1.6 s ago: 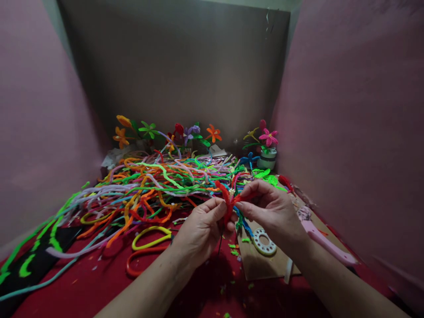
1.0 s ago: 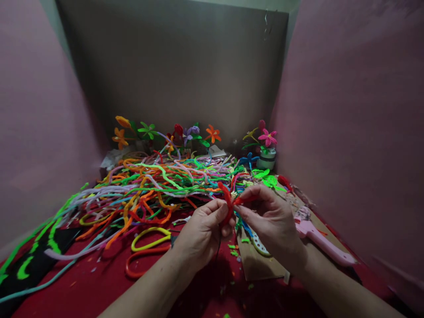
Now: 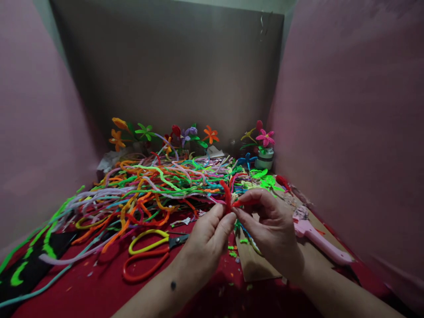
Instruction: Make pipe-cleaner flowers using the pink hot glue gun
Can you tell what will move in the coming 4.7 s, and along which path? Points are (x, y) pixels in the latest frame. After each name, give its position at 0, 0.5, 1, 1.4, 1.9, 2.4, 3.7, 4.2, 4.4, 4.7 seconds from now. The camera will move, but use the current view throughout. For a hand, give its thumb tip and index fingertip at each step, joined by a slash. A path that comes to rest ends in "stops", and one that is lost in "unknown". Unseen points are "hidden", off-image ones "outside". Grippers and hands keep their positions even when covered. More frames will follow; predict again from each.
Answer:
red pipe-cleaner flower on wire stem: (229, 200) (230, 197) (213, 189) (211, 183) (210, 184) (212, 184) (218, 189) (219, 187) (214, 184) (197, 178)
pink hot glue gun: (313, 231) (313, 231) (313, 231) (313, 231) (313, 231) (313, 231) hidden (303, 227) (318, 219) (319, 192)
red pipe-cleaner petal: hidden hidden (268, 206) (268, 206) (267, 206) (267, 207) (256, 206) (256, 201) (248, 196) (221, 186)
left hand: (238, 215)/(233, 228) (232, 209)/(231, 225) (222, 205)/(223, 218) (217, 198)/(219, 204) (216, 196)/(217, 203) (215, 196)/(218, 204) (221, 204)/(227, 215) (223, 203)/(227, 211) (219, 199)/(223, 207) (203, 187)/(210, 195)
right hand: (237, 209)/(239, 205) (251, 208)/(254, 188) (285, 183)/(287, 176) (272, 200)/(271, 204) (271, 198)/(268, 201) (264, 212)/(271, 211) (276, 201)/(273, 200) (314, 237)/(311, 227) (323, 239)/(316, 222) (304, 216)/(295, 217)

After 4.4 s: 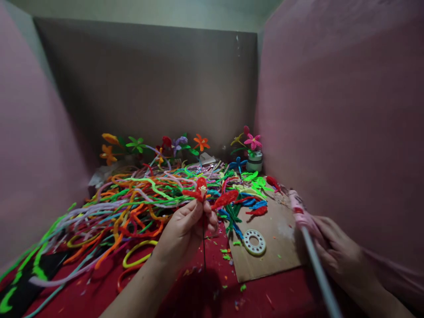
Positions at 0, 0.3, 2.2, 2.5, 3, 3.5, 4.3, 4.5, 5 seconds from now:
red pipe-cleaner flower on wire stem: (199, 191) (183, 186) (180, 186) (180, 186) (180, 186) (166, 184) (188, 188) (196, 191) (205, 196)
pink hot glue gun: (302, 215) (292, 191) hidden (233, 207) hidden hidden (292, 222) (300, 227) (300, 227)
red pipe-cleaner petal: (226, 199) (201, 193) (189, 195) (189, 195) (189, 195) (184, 186) (210, 191) (220, 200) (233, 210)
left hand: (204, 204)/(209, 211) (189, 195)/(197, 202) (184, 192)/(193, 201) (185, 192)/(193, 201) (185, 192)/(192, 200) (178, 190)/(181, 194) (195, 197)/(198, 201) (202, 204)/(206, 210) (208, 208)/(216, 215)
right hand: (306, 233)/(299, 218) (283, 213)/(277, 215) unknown

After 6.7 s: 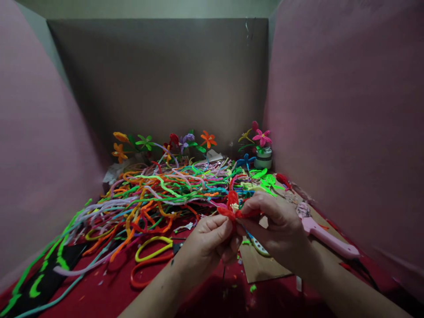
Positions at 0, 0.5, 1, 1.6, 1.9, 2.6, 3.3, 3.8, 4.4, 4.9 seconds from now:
red pipe-cleaner flower on wire stem: (233, 208) (233, 208) (233, 208) (217, 198) (217, 197) (218, 199) (218, 201) (234, 217) (207, 193) (207, 190)
red pipe-cleaner petal: (273, 209) (273, 209) (273, 209) (273, 209) (273, 209) (273, 209) (273, 209) (273, 209) (273, 209) (256, 210)
left hand: (233, 221)/(243, 237) (235, 222)/(242, 240) (235, 223)/(241, 241) (222, 212)/(228, 208) (222, 212)/(229, 202) (228, 215)/(234, 210) (229, 219)/(231, 213) (243, 232)/(248, 231) (218, 211)/(215, 208) (215, 207)/(213, 203)
right hand: (243, 219)/(246, 222) (244, 220)/(247, 224) (240, 219)/(244, 225) (236, 218)/(232, 214) (223, 222)/(214, 212) (231, 220)/(230, 233) (233, 217)/(231, 226) (238, 202)/(238, 206) (272, 200)/(268, 205) (264, 189)/(262, 191)

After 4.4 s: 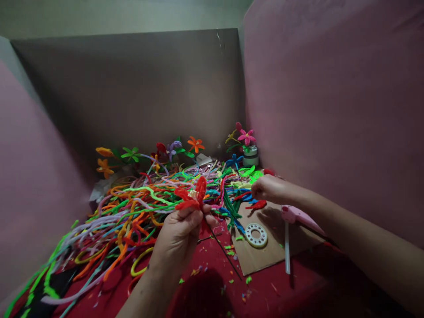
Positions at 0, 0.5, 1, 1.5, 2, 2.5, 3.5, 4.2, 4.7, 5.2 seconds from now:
red pipe-cleaner flower on wire stem: (193, 197) (193, 194) (197, 196) (208, 201) (205, 200) (206, 198) (173, 189) (178, 191) stops
pink hot glue gun: (297, 216) (297, 216) (297, 216) (297, 216) (297, 216) (297, 207) (228, 193) stops
red pipe-cleaner petal: (258, 204) (241, 207) (225, 210) (231, 202) (232, 199) (230, 197) (187, 185) (191, 187) stops
left hand: (204, 212)/(202, 210) (203, 208)/(201, 205) (204, 209)/(211, 211) (217, 216)/(221, 219) (215, 214)/(217, 217) (214, 212)/(217, 213) (181, 197)/(185, 198) (184, 198)/(190, 199) stops
right hand: (259, 195)/(257, 200) (253, 186)/(251, 188) (239, 194)/(235, 201) (238, 197)/(236, 191) (282, 206)/(275, 199) (305, 220)/(297, 202) (230, 208)/(239, 218) (227, 209)/(236, 220) (225, 205)/(228, 218) (225, 207)/(234, 223)

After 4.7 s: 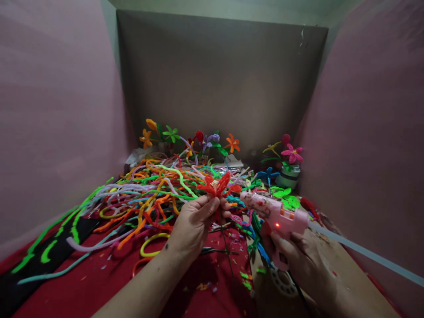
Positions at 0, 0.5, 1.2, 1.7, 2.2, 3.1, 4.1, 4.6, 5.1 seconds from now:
red pipe-cleaner flower on wire stem: (215, 187) (215, 187) (206, 178) (217, 183) (231, 198) (248, 212) (257, 222) (256, 220) (239, 210)
pink hot glue gun: (278, 216) (277, 217) (326, 251) (351, 269) (381, 294) stops
red pipe-cleaner petal: (234, 189) (233, 190) (231, 178) (241, 185) (265, 205) (285, 241) (273, 231) (272, 227) (255, 214)
left hand: (221, 199)/(225, 203) (221, 199)/(225, 203) (216, 192)/(217, 192) (223, 200)/(227, 199) (241, 221)/(242, 223) (250, 229)/(258, 234) (262, 243)/(271, 258) (259, 249)/(267, 251) (252, 234)/(254, 227)
right hand: (268, 229)/(266, 245) (266, 230)/(272, 255) unknown

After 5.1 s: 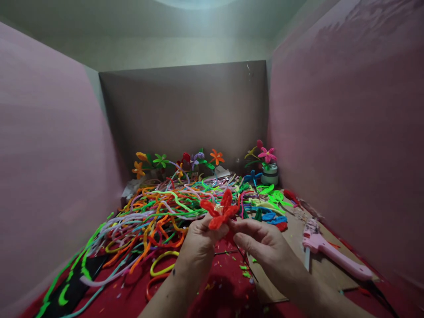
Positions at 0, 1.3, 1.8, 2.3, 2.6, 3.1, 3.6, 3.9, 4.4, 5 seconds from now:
red pipe-cleaner flower on wire stem: (220, 211) (237, 223) (227, 213) (227, 213) (225, 213) (234, 215) (233, 216) (219, 206) (220, 205) (231, 213)
red pipe-cleaner petal: (231, 211) (256, 231) hidden hidden hidden hidden hidden hidden hidden hidden
red pipe-cleaner petal: (281, 227) (281, 227) (281, 227) (281, 227) (281, 227) (281, 227) (281, 227) (281, 227) (270, 207) (247, 236)
left hand: (231, 226)/(233, 221) (240, 237)/(243, 253) (236, 230)/(239, 220) (238, 228)/(247, 222) (236, 228)/(241, 227) (240, 231)/(244, 225) (238, 231)/(244, 230) (229, 220)/(232, 221) (228, 220)/(228, 218) (238, 229)/(239, 224)
right hand: (234, 234)/(227, 232) (240, 234)/(236, 242) (234, 235)/(235, 241) (237, 233)/(235, 235) (239, 236)/(237, 228) (239, 219)/(236, 224) (248, 214)/(243, 224) (271, 218)/(272, 222) (279, 207)/(279, 207) (254, 249)/(253, 245)

